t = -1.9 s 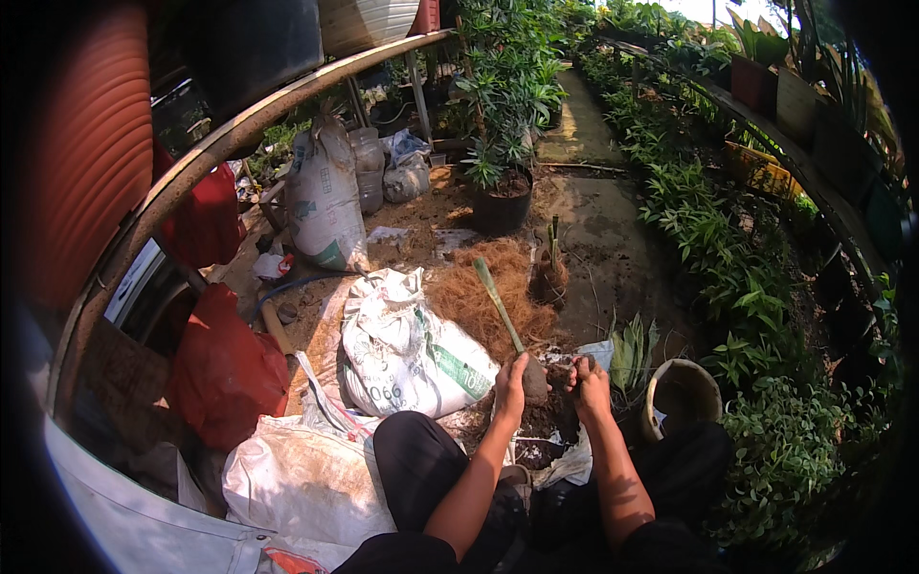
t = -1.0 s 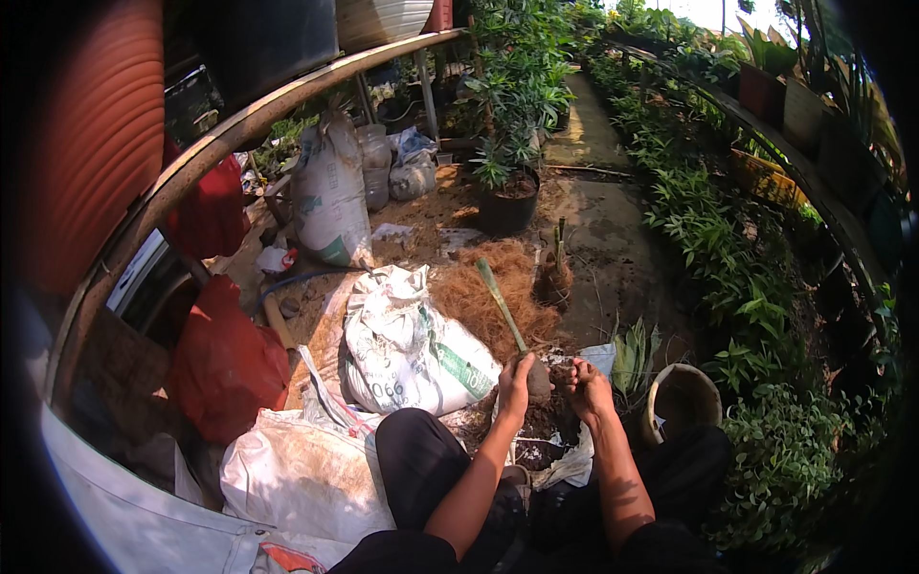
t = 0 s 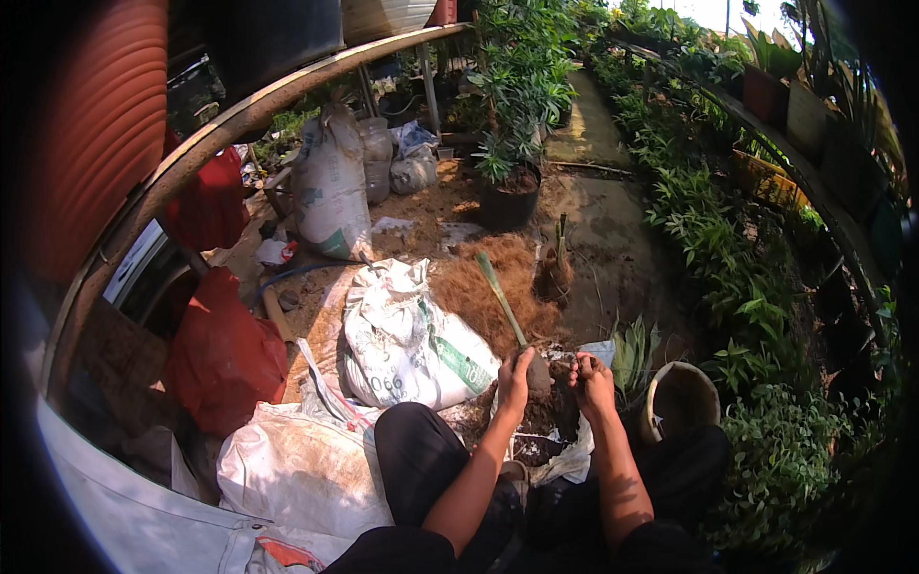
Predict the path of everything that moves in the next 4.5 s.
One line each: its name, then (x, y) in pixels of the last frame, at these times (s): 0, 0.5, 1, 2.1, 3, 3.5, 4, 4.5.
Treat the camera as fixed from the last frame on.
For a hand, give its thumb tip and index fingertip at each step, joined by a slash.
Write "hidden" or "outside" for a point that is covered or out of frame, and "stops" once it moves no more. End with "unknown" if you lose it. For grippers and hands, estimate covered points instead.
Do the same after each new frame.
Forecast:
green-stemmed seedling with soil root ball: (534, 366) (531, 366) (531, 367) (539, 360) (533, 366) (548, 359) (536, 359) (555, 353)
left hand: (527, 350)/(536, 355) (515, 348)/(535, 356) (515, 348)/(535, 354) (529, 360)/(529, 350) (513, 361)/(525, 353) (555, 366)/(543, 348) (545, 361)/(535, 354) (561, 358)/(557, 348)
right hand: (584, 354)/(576, 353) (593, 352)/(579, 355) (586, 349)/(577, 350) (598, 352)/(582, 351) (585, 355)/(563, 359) (575, 360)/(565, 348) (579, 354)/(568, 346) (590, 315)/(597, 316)

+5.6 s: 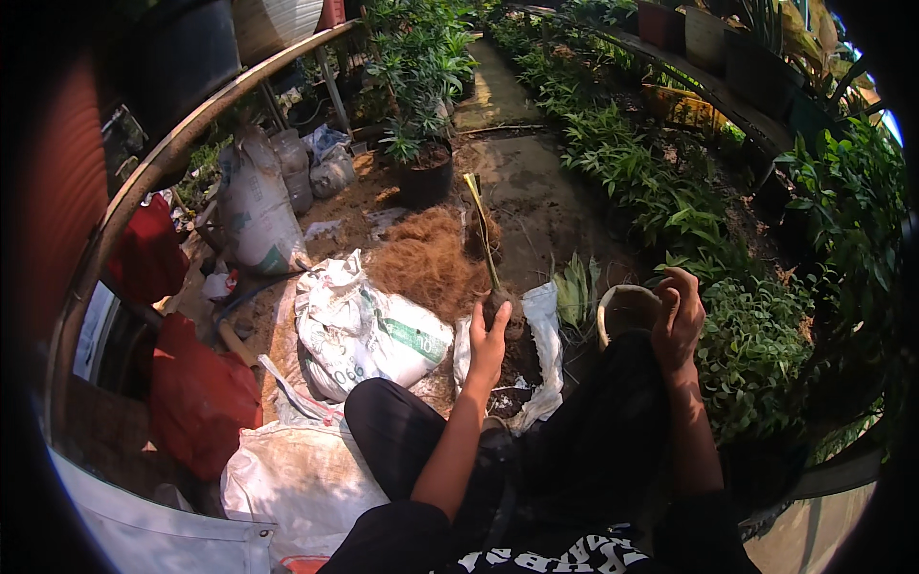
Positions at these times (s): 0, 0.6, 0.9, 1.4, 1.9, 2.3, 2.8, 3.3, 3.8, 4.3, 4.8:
green-stemmed seedling with soil root ball: (500, 303) (498, 300) (495, 305) (492, 307) (509, 322) (492, 329) (492, 323) (503, 324) (481, 324) (464, 322) (467, 333)
left hand: (504, 304)/(499, 293) (498, 301)/(478, 300) (494, 305)/(486, 294) (481, 317)/(470, 301) (470, 321)/(486, 315) (448, 327)/(483, 315) (444, 330)/(482, 314) (468, 317)/(484, 314) (492, 317)/(492, 317) (464, 311)/(468, 299) (459, 310)/(468, 316)
right hand: (665, 281)/(665, 268) (581, 223)/(592, 222) (540, 251)/(558, 257) (476, 291)/(481, 296) (499, 302)/(496, 315) (481, 315)/(477, 318) (488, 307)/(488, 309) (494, 307)/(496, 315) (509, 291)/(506, 296) (489, 314)/(494, 326) (487, 330)/(503, 331)

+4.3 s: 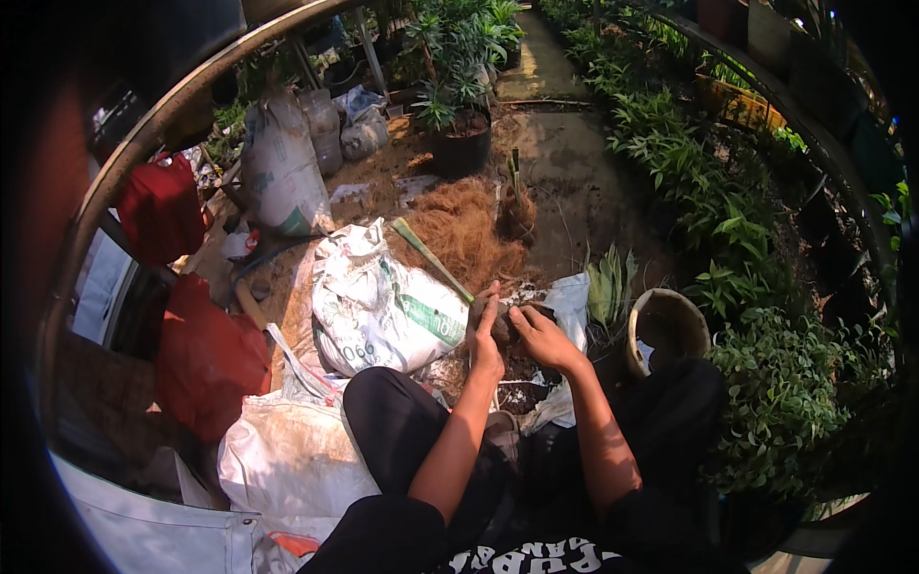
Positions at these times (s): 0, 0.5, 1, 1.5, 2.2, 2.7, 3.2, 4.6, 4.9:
green-stemmed seedling with soil root ball: (485, 313) (487, 324) (494, 312) (497, 328) (488, 324) (498, 327) (509, 332) stops
left hand: (486, 301)/(493, 287) (481, 298)/(490, 307) (466, 292)/(487, 285) (477, 294)/(494, 306) (462, 299)/(490, 298) (498, 301)/(497, 306) (511, 310)/(512, 321) (480, 303)/(501, 313) (483, 300)/(494, 329)
right hand: (514, 308)/(518, 319) (509, 324)/(527, 324) (550, 283)/(528, 297) (565, 279)/(535, 296) (566, 282)/(536, 298) (536, 291)/(509, 306) (540, 299)/(508, 304) stops

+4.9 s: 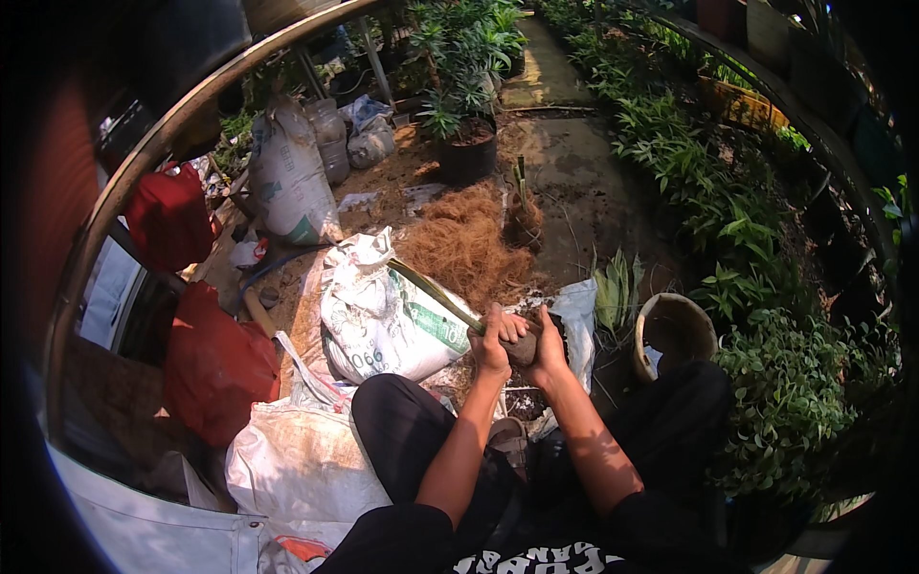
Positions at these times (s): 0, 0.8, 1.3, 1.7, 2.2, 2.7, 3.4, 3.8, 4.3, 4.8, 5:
green-stemmed seedling with soil root ball: (511, 340) (521, 316) (518, 338) (518, 336) (498, 336) (492, 326) (533, 342) (540, 342) (530, 342) stops
left hand: (491, 307)/(502, 335) (525, 312)/(515, 291) (501, 308)/(515, 326) (500, 311)/(524, 318) (479, 307)/(497, 321) (461, 308)/(497, 289) (473, 324)/(526, 312) (469, 329)/(515, 316) (479, 331)/(527, 315) (488, 327)/(542, 312) (487, 334)/(535, 318)
right hand: (548, 305)/(513, 314) (571, 293)/(532, 294) (549, 306)/(516, 311) (555, 301)/(520, 312) (541, 302)/(514, 301) (507, 318)/(507, 318) (521, 313)/(519, 322) (531, 304)/(529, 321) (518, 317)/(520, 327) (509, 328)/(513, 328) (508, 327)/(516, 333)

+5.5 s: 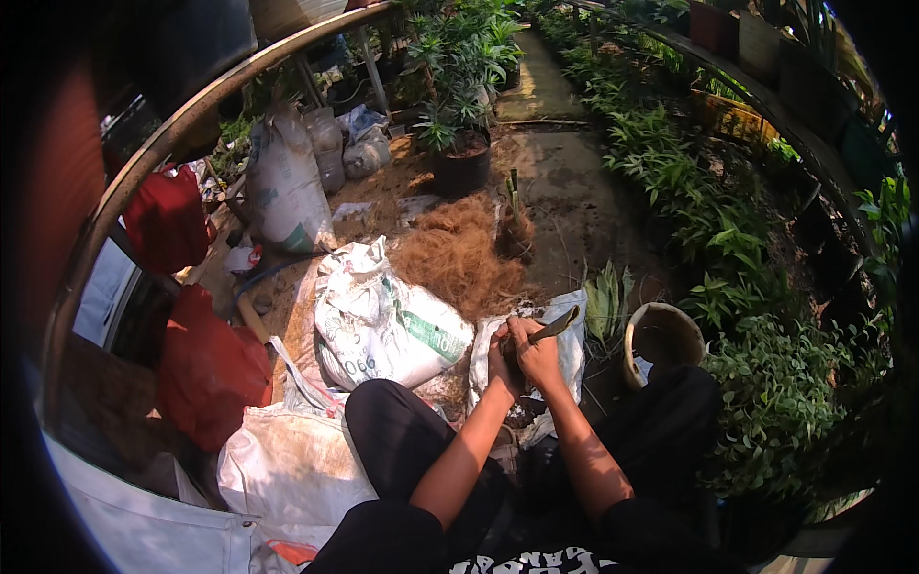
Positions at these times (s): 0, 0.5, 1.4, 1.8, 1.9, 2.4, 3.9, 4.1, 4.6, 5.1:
green-stemmed seedling with soil root ball: (520, 352) (518, 362) (522, 345) (514, 358) (517, 356) (506, 332) (464, 316) (464, 314) (455, 314) (452, 311)
left hand: (498, 330)/(515, 330) (501, 330)/(529, 334) (495, 336)/(529, 332) (489, 335)/(525, 335) (491, 333)/(527, 335) (487, 314)/(515, 326) (429, 311)/(450, 312) (434, 308)/(451, 309) (427, 307)/(435, 313) (422, 306)/(434, 309)
right hand: (507, 322)/(504, 335) (518, 336)/(511, 349) (525, 314)/(525, 333) (501, 336)/(508, 347) (516, 324)/(517, 341) (538, 308)/(527, 318) (518, 421)/(511, 405) (517, 424)/(502, 411) (521, 422)/(523, 413) (525, 345)/(524, 317)

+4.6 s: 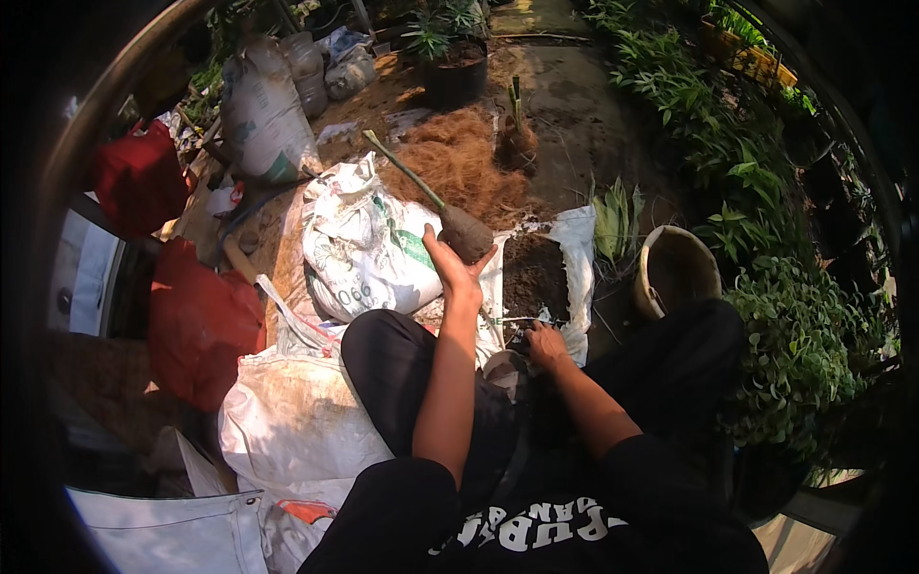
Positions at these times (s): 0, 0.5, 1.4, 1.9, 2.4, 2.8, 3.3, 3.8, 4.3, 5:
right hand: (529, 346)/(532, 337) (533, 263)/(533, 233) (526, 247)/(531, 229) (539, 214)/(534, 206) (544, 225)/(556, 208) (543, 204)/(547, 206) (508, 154)/(508, 157) (529, 225)/(549, 211) (486, 202)/(491, 204) (549, 221)/(552, 218)

